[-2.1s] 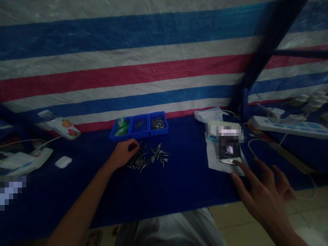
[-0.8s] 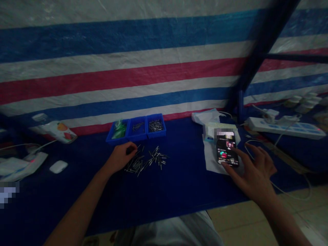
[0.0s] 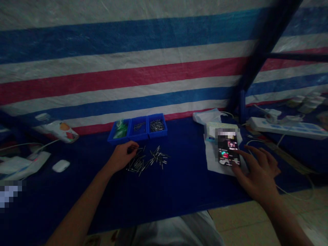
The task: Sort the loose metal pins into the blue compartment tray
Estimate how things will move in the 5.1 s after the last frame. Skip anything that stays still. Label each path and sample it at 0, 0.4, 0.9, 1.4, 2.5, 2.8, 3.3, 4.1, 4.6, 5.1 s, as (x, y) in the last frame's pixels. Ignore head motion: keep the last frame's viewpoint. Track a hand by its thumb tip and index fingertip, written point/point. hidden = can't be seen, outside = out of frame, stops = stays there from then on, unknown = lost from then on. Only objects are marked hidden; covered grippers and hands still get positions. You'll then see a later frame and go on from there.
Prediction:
right hand: (234, 161)/(234, 152) (237, 161)/(241, 146) (235, 160)/(242, 145) (229, 167)/(229, 155) (238, 167)/(234, 161) (229, 164)/(230, 153) (221, 162)/(225, 149) (222, 162)/(225, 149) (234, 158)/(239, 148) (239, 158)/(242, 148)

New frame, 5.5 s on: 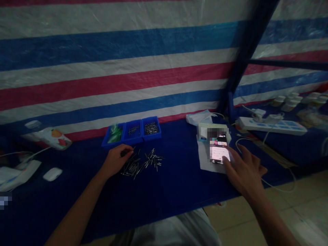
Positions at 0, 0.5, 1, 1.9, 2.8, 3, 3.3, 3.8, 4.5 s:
right hand: (227, 159)/(227, 147) (228, 158)/(229, 148) (231, 165)/(228, 158) (228, 171)/(223, 158) (229, 166)/(225, 153) (230, 167)/(225, 155) (229, 164)/(225, 152) (230, 165)/(225, 153) (215, 156)/(218, 144)

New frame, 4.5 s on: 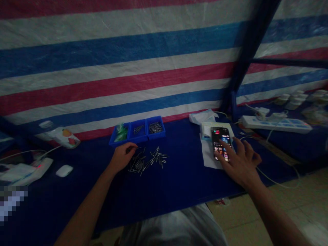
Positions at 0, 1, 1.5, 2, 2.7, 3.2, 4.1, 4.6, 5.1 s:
right hand: (218, 153)/(221, 141) (226, 160)/(222, 152) (223, 163)/(219, 158) (223, 164)/(218, 160) (185, 156)/(181, 146) (145, 146)/(145, 151) (155, 150)/(151, 151) (157, 150)/(155, 153) (159, 151)/(152, 153)

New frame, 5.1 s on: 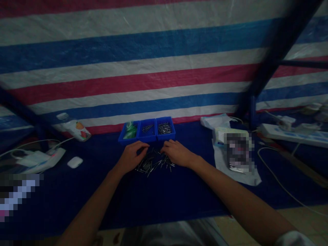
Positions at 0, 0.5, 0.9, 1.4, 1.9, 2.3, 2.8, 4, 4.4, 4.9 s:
short silver metal pin: hidden (162, 142) (165, 131) (165, 137) hidden hidden hidden hidden hidden hidden
slender metal pin: hidden hidden hidden hidden hidden (159, 140) (160, 137) (150, 149) (147, 152) (148, 152)
left hand: (147, 147)/(151, 147) (148, 148)/(151, 148) (147, 147)/(150, 147) (147, 148)/(151, 148) (154, 157)/(156, 150) (153, 156)/(156, 150) (153, 155)/(155, 150) (143, 147)/(149, 143) (140, 149)/(146, 150) (141, 150)/(146, 150)
right hand: (169, 153)/(161, 154) (166, 145)/(160, 143) (167, 132)/(165, 132) (165, 137)/(165, 140) (160, 151)/(159, 151) (164, 145)/(159, 141) (163, 142)/(157, 137) (151, 147)/(153, 154) (149, 150)/(151, 156) (150, 150)/(152, 157)

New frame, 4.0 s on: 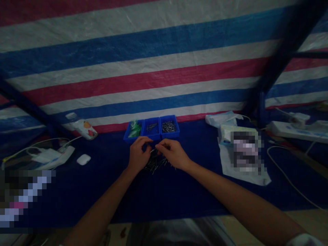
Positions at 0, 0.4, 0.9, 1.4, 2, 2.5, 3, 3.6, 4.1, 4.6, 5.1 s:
slender metal pin: (154, 147) (152, 150) (152, 150) (152, 151) (170, 130) (171, 128) hidden hidden hidden hidden hidden
left hand: (148, 145)/(154, 142) (144, 148)/(150, 148) (146, 148)/(150, 149) (145, 148)/(150, 148) (139, 148)/(141, 152) (141, 148)/(143, 153) (143, 148)/(141, 152) (146, 145)/(143, 148) (149, 145)/(146, 148) (159, 154)/(160, 151) (158, 152)/(161, 149)
right hand: (156, 145)/(158, 152) (154, 148)/(156, 154) (154, 149)/(156, 155) (154, 150)/(156, 155) (170, 129)/(173, 137) (171, 128)/(170, 132) (247, 182)/(248, 179) (250, 176)/(252, 168) (245, 161)/(263, 147) (258, 170)/(256, 164) (265, 173)/(258, 171)

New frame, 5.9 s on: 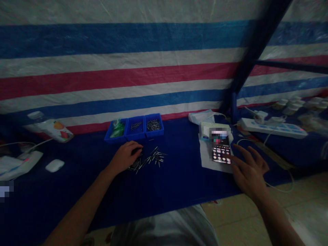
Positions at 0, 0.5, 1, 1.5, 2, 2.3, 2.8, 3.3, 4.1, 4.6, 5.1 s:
thin dark metal pin: hidden (140, 147) (139, 146) (137, 139) (137, 140) (138, 142) hidden hidden hidden hidden hidden
left hand: (141, 149)/(144, 148) (139, 148)/(141, 147) (138, 148)/(141, 146) (135, 141)/(137, 140) (136, 141)/(137, 141) (137, 142)/(136, 142) (139, 143)/(133, 145) stops
right hand: (233, 162)/(224, 156) (235, 162)/(226, 156) (234, 161)/(226, 155) (235, 161)/(229, 152) (236, 162)/(229, 159) (238, 162)/(231, 159) (235, 162)/(227, 158) (234, 163)/(227, 159) (232, 162)/(227, 156) (233, 161)/(228, 153) (232, 161)/(227, 152)

